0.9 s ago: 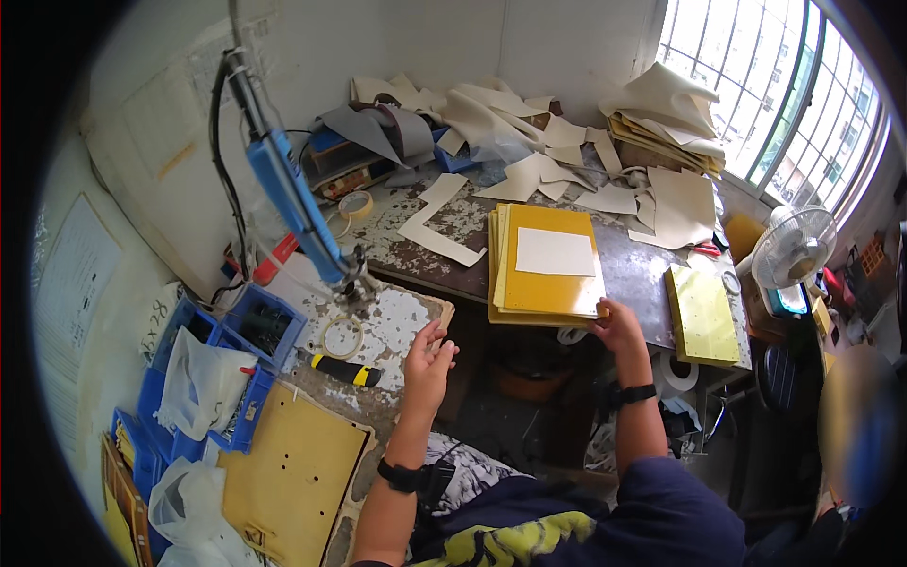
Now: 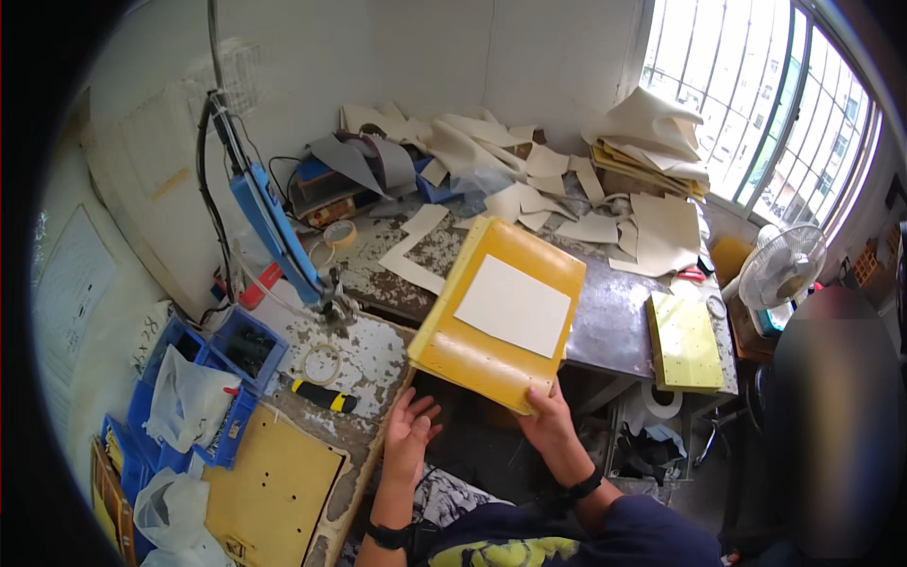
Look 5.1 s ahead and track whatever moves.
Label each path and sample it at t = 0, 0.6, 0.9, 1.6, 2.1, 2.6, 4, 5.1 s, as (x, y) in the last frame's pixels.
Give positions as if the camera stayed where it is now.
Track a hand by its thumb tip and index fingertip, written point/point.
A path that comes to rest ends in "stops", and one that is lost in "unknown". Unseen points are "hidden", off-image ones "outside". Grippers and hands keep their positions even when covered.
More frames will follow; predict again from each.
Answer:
stack of yellow boards with white sheet: (499, 312) (323, 393) (262, 503) (262, 503) (278, 495) (297, 510) (280, 496) (275, 486)
left hand: (427, 414)/(413, 388) (268, 518)/(264, 477) outside/(239, 552) outside/(230, 544) outside/(259, 559) outside/(267, 557) (258, 542)/(253, 531) (251, 547)/(250, 536)
right hand: (533, 389)/(535, 361) (446, 507)/(406, 435) (360, 450)/(337, 414) (300, 436)/(297, 427) (324, 433)/(305, 413) (332, 412)/(320, 412) (298, 436)/(291, 428) (298, 422)/(295, 410)

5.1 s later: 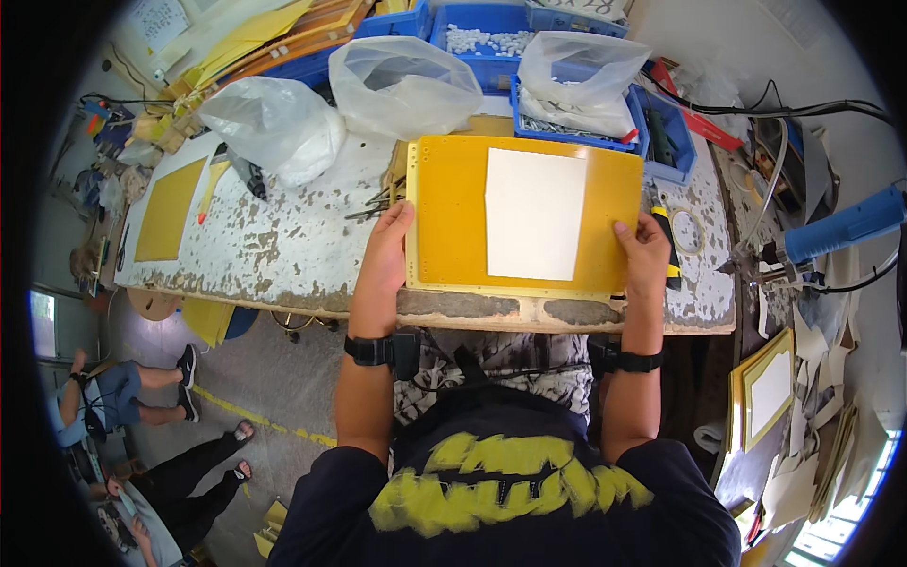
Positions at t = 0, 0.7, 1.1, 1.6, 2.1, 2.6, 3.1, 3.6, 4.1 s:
stack of yellow boards with white sheet: (524, 215) (554, 208) (527, 225) (520, 192) (527, 212) (528, 219) (525, 217) (533, 230) (529, 234)
left hand: (407, 207)/(421, 199) (439, 221)/(433, 205) (424, 224)/(417, 204) (378, 200)/(379, 187) (409, 220)/(396, 199) (407, 230)/(394, 208) (409, 228)/(395, 207) (413, 230)/(398, 199) (412, 228)/(402, 199)
right hand: (617, 222)/(623, 212) (683, 233)/(677, 230) (636, 236)/(641, 230) (626, 228)/(641, 217) (637, 259)/(649, 244) (661, 254)/(686, 227) (664, 236)/(671, 210) (650, 231)/(665, 218) (641, 242)/(651, 219)

